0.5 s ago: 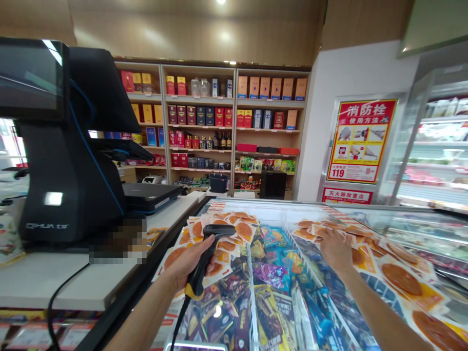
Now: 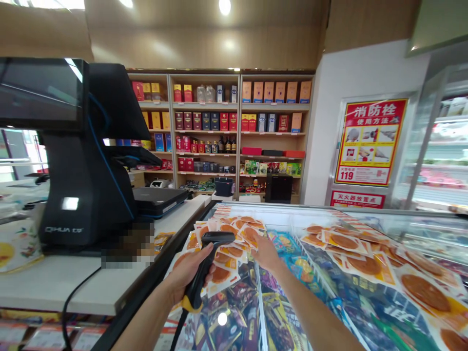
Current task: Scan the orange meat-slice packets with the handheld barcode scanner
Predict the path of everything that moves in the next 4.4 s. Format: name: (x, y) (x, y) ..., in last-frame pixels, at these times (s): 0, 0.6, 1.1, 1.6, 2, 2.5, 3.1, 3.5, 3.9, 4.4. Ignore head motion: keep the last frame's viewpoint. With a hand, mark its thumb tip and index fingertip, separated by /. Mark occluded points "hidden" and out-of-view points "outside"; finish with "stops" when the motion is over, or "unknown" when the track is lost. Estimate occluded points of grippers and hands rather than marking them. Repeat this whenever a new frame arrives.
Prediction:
black and yellow barcode scanner: (204, 264) (218, 266) (225, 265) (232, 262) (220, 260) (209, 261) (197, 265) (210, 265) (218, 265) (236, 262)
orange meat-slice packet: (251, 236) (262, 240) (274, 231) (306, 234) (332, 236) (342, 240) stops
orange meat-slice packet: hidden hidden hidden hidden hidden (241, 238) (238, 239) (252, 247) (271, 234) (288, 232)
left hand: (212, 243)/(215, 260) (226, 245)/(229, 262) (231, 243)/(234, 261) (239, 242)/(240, 258) (227, 239)/(228, 256) (217, 239)/(220, 254) (207, 243)/(210, 258) (218, 245)/(220, 262) (226, 244)/(227, 261) (242, 241)/(245, 255)
right hand: (253, 249)/(252, 236) (266, 249)/(264, 234) (288, 228)/(282, 232) unknown

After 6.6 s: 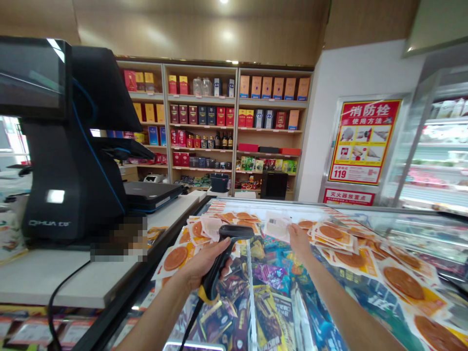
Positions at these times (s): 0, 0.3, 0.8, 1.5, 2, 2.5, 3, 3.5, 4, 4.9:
black and yellow barcode scanner: (221, 258) (212, 252) (197, 248) (179, 254) (203, 256) (227, 253) (212, 248) (196, 249) (158, 256) (174, 255)
orange meat-slice packet: (277, 228) (320, 219) (332, 232) (337, 233) (337, 233) (337, 233) hidden hidden hidden hidden
orange meat-slice packet: hidden (234, 236) (234, 236) (231, 235) (263, 227) (277, 227) (324, 217) (330, 230) (337, 232) (337, 232)
orange meat-slice packet: hidden hidden hidden hidden hidden hidden hidden hidden (175, 258) (205, 261)
left hand: (229, 238)/(231, 252) (218, 233)/(220, 247) (205, 229)/(207, 243) (188, 236)/(188, 253) (212, 237)/(213, 252) (235, 235)/(238, 248) (220, 229)/(220, 244) (205, 231)/(207, 245) (170, 236)/(171, 254) (183, 237)/(188, 250)
right hand: (291, 225)/(286, 227) (325, 219)/(320, 211) (326, 236)/(322, 226) (239, 245)/(234, 236) (275, 229)/(269, 231) (288, 229)/(282, 231) (334, 225)/(330, 215) (323, 234)/(320, 223) (218, 254)/(220, 235) (221, 269)/(219, 260)

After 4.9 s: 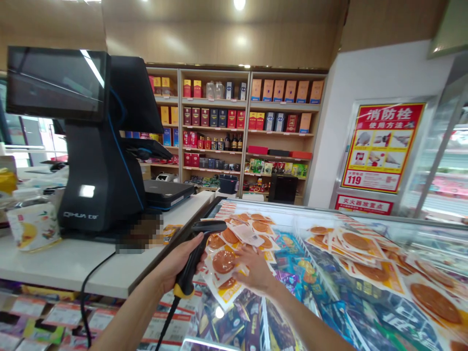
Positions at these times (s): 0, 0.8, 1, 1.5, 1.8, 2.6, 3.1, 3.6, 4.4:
black and yellow barcode scanner: (195, 253) (221, 261) (230, 263) (254, 267) (258, 266) (254, 267) (250, 259) (236, 257) (224, 259)
orange meat-slice packet: (246, 235) (282, 228) (291, 226) (292, 226) (291, 227) (287, 228) (287, 228) (332, 219) (358, 242)
orange meat-slice packet: (224, 261) (258, 265) stops
left hand: (204, 235)/(207, 249) (231, 240)/(230, 259) unknown

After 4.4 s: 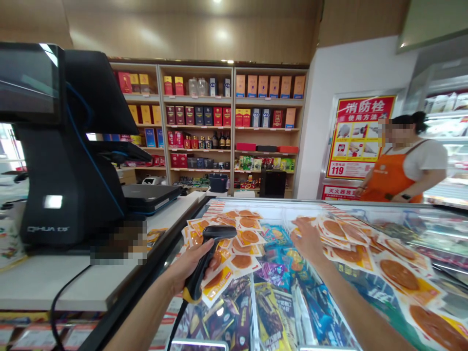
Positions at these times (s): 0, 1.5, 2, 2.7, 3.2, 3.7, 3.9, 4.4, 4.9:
black and yellow barcode scanner: (205, 258) (239, 265) (252, 263) (222, 247) (207, 246) (209, 248) (217, 251) (223, 255) (221, 254)
orange meat-slice packet: (249, 237) (289, 224) (295, 226) (365, 222) (368, 246) stops
orange meat-slice packet: (244, 248) (244, 248) (244, 248) (244, 248) (244, 248) (249, 233) (273, 226) (270, 229) (271, 230)
left hand: (214, 241)/(215, 259) (250, 246)/(251, 262) (265, 246)/(266, 259) (230, 231)/(230, 248) (214, 233)/(215, 246) (217, 233)/(219, 247) (222, 234)/(224, 250) (228, 237)/(232, 253) (228, 238)/(229, 254)
right hand: (293, 233)/(290, 224) (295, 225)/(290, 221) (301, 225)/(296, 225) (371, 228)/(369, 218) (298, 230)/(297, 219) (263, 235)/(257, 235) (280, 226)/(274, 226) (280, 228)/(272, 227) (281, 228)/(276, 231)

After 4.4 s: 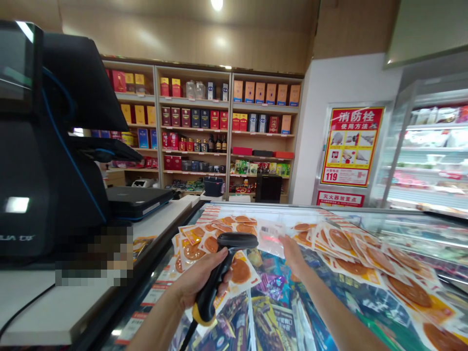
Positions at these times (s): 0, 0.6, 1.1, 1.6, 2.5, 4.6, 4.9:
black and yellow barcode scanner: (219, 270) (218, 269) (218, 266) (202, 268) (198, 271) (222, 276) (208, 278)
orange meat-slice packet: (272, 239) (273, 240) (317, 217) (326, 228) (346, 249) hidden hidden
orange meat-slice packet: (239, 271) (239, 271) (239, 271) (239, 271) (244, 258) hidden (345, 226)
left hand: (225, 249)/(229, 268) (226, 250)/(227, 269) (228, 246)/(228, 263) (216, 247)/(214, 271) (207, 249)/(209, 270) (234, 252)/(232, 272) (220, 253)/(219, 282)
right hand: (281, 236)/(272, 235) (283, 236)/(276, 240) (327, 224)/(319, 216) unknown

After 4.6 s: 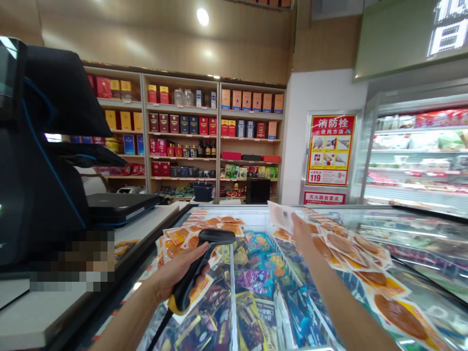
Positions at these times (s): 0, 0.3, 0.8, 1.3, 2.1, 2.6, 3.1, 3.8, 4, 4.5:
black and yellow barcode scanner: (197, 264) (185, 267) (163, 273) (145, 280) (168, 271) (190, 272) (193, 269) (152, 284) (142, 289) (137, 298)
orange meat-slice packet: hidden (313, 217) (323, 250) (324, 256) stops
orange meat-slice packet: hidden hidden (183, 274) (183, 274) (216, 253) (258, 238) (258, 239) (272, 251) (267, 256) (267, 256)
orange meat-slice packet: hidden hidden (204, 291) (204, 291) (204, 291) (204, 291) (204, 291) (204, 291) (204, 291) (206, 270)
left hand: (209, 243)/(208, 262) (197, 245)/(196, 271) (173, 250)/(175, 272) (158, 254)/(164, 270) (180, 248)/(181, 266) (200, 247)/(202, 266) (204, 246)/(205, 263) (170, 258)/(167, 279) (162, 263)/(159, 284) (158, 266)/(157, 288)

